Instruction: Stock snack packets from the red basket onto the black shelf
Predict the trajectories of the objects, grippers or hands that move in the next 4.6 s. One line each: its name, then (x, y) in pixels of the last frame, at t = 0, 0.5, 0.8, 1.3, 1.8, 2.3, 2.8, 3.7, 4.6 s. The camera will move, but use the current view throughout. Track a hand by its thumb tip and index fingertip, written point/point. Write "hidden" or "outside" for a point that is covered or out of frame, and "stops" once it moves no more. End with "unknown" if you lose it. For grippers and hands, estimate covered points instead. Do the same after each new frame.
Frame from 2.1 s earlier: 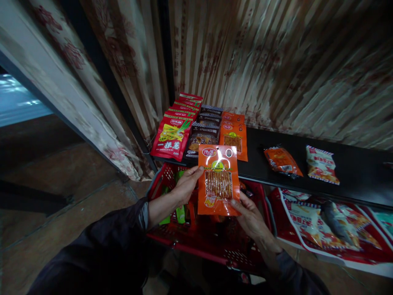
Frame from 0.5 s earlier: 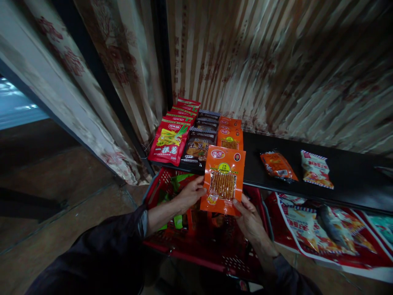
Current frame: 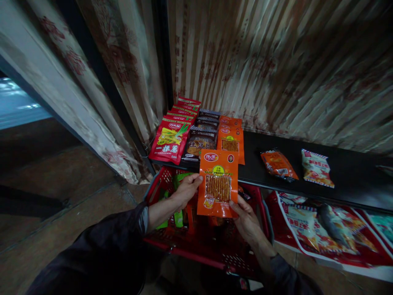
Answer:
orange spicy-strip snack packet: (218, 184) (218, 185) (221, 184) (225, 182) (227, 183) (226, 182) (231, 184) (239, 166) (231, 148)
left hand: (207, 177)/(207, 181) (209, 176)/(206, 183) (211, 179)/(209, 182) (212, 190)/(210, 191) (212, 192)/(209, 192) (215, 190)/(210, 191) (215, 188)/(216, 189) (219, 175)/(223, 167) (222, 158)/(224, 161)
right hand: (230, 201)/(227, 191) (230, 202)/(228, 194) (232, 202)/(230, 193) (235, 199)/(233, 192) (238, 200)/(235, 191) (237, 201)/(234, 194) (242, 201)/(239, 197) (247, 184)/(246, 180) (239, 157)/(239, 160)

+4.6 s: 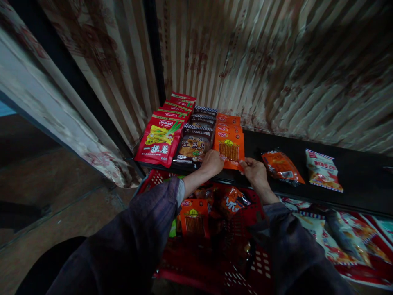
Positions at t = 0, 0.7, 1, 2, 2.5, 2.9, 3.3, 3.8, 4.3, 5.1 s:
orange spicy-strip snack packet: (195, 221) (195, 221) (195, 221) (198, 218) (197, 222) (195, 223) (206, 216) (209, 217) (213, 226) (193, 203)
left hand: (220, 160)/(222, 164) (227, 170)/(225, 165) (228, 173)/(227, 166) (185, 210)/(193, 199) (187, 211)/(188, 209) (194, 202)/(194, 203) (196, 177)/(194, 183) (199, 180)/(195, 186) (194, 179)/(196, 181) (185, 167)/(185, 169)
right hand: (239, 159)/(238, 161) (241, 159)/(242, 153) (232, 157)/(229, 151) (208, 220)/(204, 208) (205, 226)/(201, 224) unknown

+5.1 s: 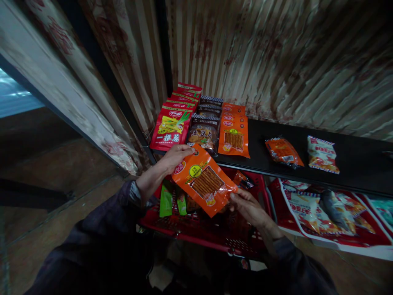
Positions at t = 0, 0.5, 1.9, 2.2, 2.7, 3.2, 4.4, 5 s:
orange spicy-strip snack packet: (204, 180) (207, 181) (222, 169) (221, 176) (234, 171) (234, 171) (215, 173) (222, 195)
left hand: (196, 152)/(195, 153) (194, 151)/(194, 153) (212, 180)/(216, 172) (209, 181)/(216, 171) (221, 191)/(221, 191) (216, 186)/(218, 181) (215, 179)/(218, 173) (219, 181)/(219, 181)
right hand: (230, 195)/(225, 195) (235, 190)/(233, 190) (242, 187)/(239, 184) (238, 187)/(235, 183) (246, 182)/(243, 177) (244, 182)/(242, 176) (214, 207)/(216, 188) (240, 181)/(236, 177)

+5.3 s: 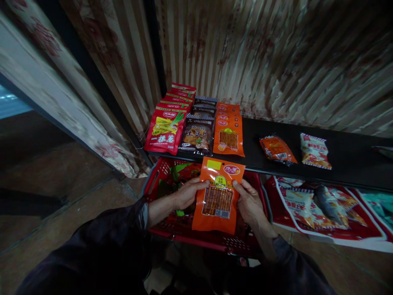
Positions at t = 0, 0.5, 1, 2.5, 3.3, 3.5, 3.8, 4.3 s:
orange spicy-strip snack packet: (219, 195) (222, 193) (223, 186) (220, 167) (226, 185) (236, 173) (234, 177) (227, 177)
left hand: (213, 183)/(215, 182) (210, 187)/(214, 182) (214, 191)/(216, 185) (211, 191)/(215, 169) (226, 205)/(228, 172) (225, 203)/(231, 178) (215, 197)/(226, 179) (215, 187)/(213, 187)
right hand: (233, 182)/(233, 176) (237, 179)/(236, 176) (243, 177)/(240, 176) (234, 183)/(233, 173) (232, 198)/(229, 178) (238, 210)/(229, 182) (230, 193)/(225, 188) (235, 186)/(230, 186)

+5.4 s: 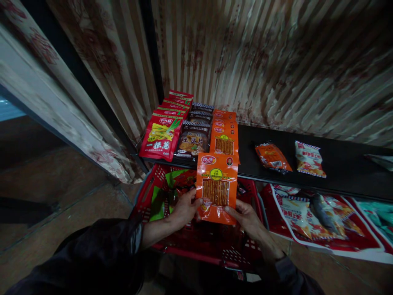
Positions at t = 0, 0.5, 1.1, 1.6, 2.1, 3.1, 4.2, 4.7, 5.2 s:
orange spicy-strip snack packet: (217, 188) (234, 133) (225, 145) stops
orange spicy-strip snack packet: (190, 181) (190, 181) (190, 181) (190, 181) (190, 181) (190, 181) (190, 181) (189, 189) (189, 197)
small orange and black snack bag: hidden (231, 190) (231, 190) (231, 190) (231, 190) (231, 190) (231, 190) (224, 189) (216, 203)
left hand: (204, 200)/(205, 197) (216, 140)/(217, 138) (213, 150)/(213, 144) (215, 152)/(216, 151) (226, 158)/(222, 151) (226, 156)/(221, 146) (191, 200)/(196, 198) unknown
right hand: (225, 208)/(220, 203) (237, 146)/(236, 147) (231, 155)/(233, 157) (234, 157)/(240, 149) (232, 156)/(235, 148) (235, 146)/(235, 145) (218, 201)/(214, 195) (229, 188)/(235, 186) (204, 217)/(204, 212)

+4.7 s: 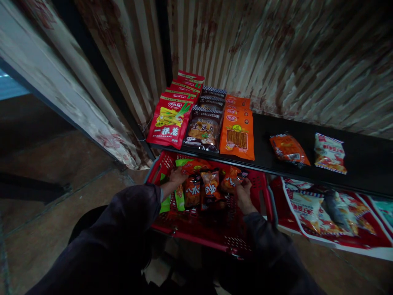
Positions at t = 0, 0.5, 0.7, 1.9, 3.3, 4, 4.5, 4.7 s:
orange spicy-strip snack packet: (198, 176) (198, 184) (197, 194) (201, 202) (207, 192) (211, 178) (212, 181) (212, 187)
small orange and black snack bag: (232, 179) (224, 193) (225, 193) (223, 189) hidden hidden hidden hidden
right hand: (237, 178)/(243, 176) (211, 205)/(211, 200) (223, 209)/(219, 202) (222, 193)/(219, 195) (221, 200)/(217, 194) (224, 186)/(222, 181) (227, 187)/(221, 182) (225, 188)/(220, 183)

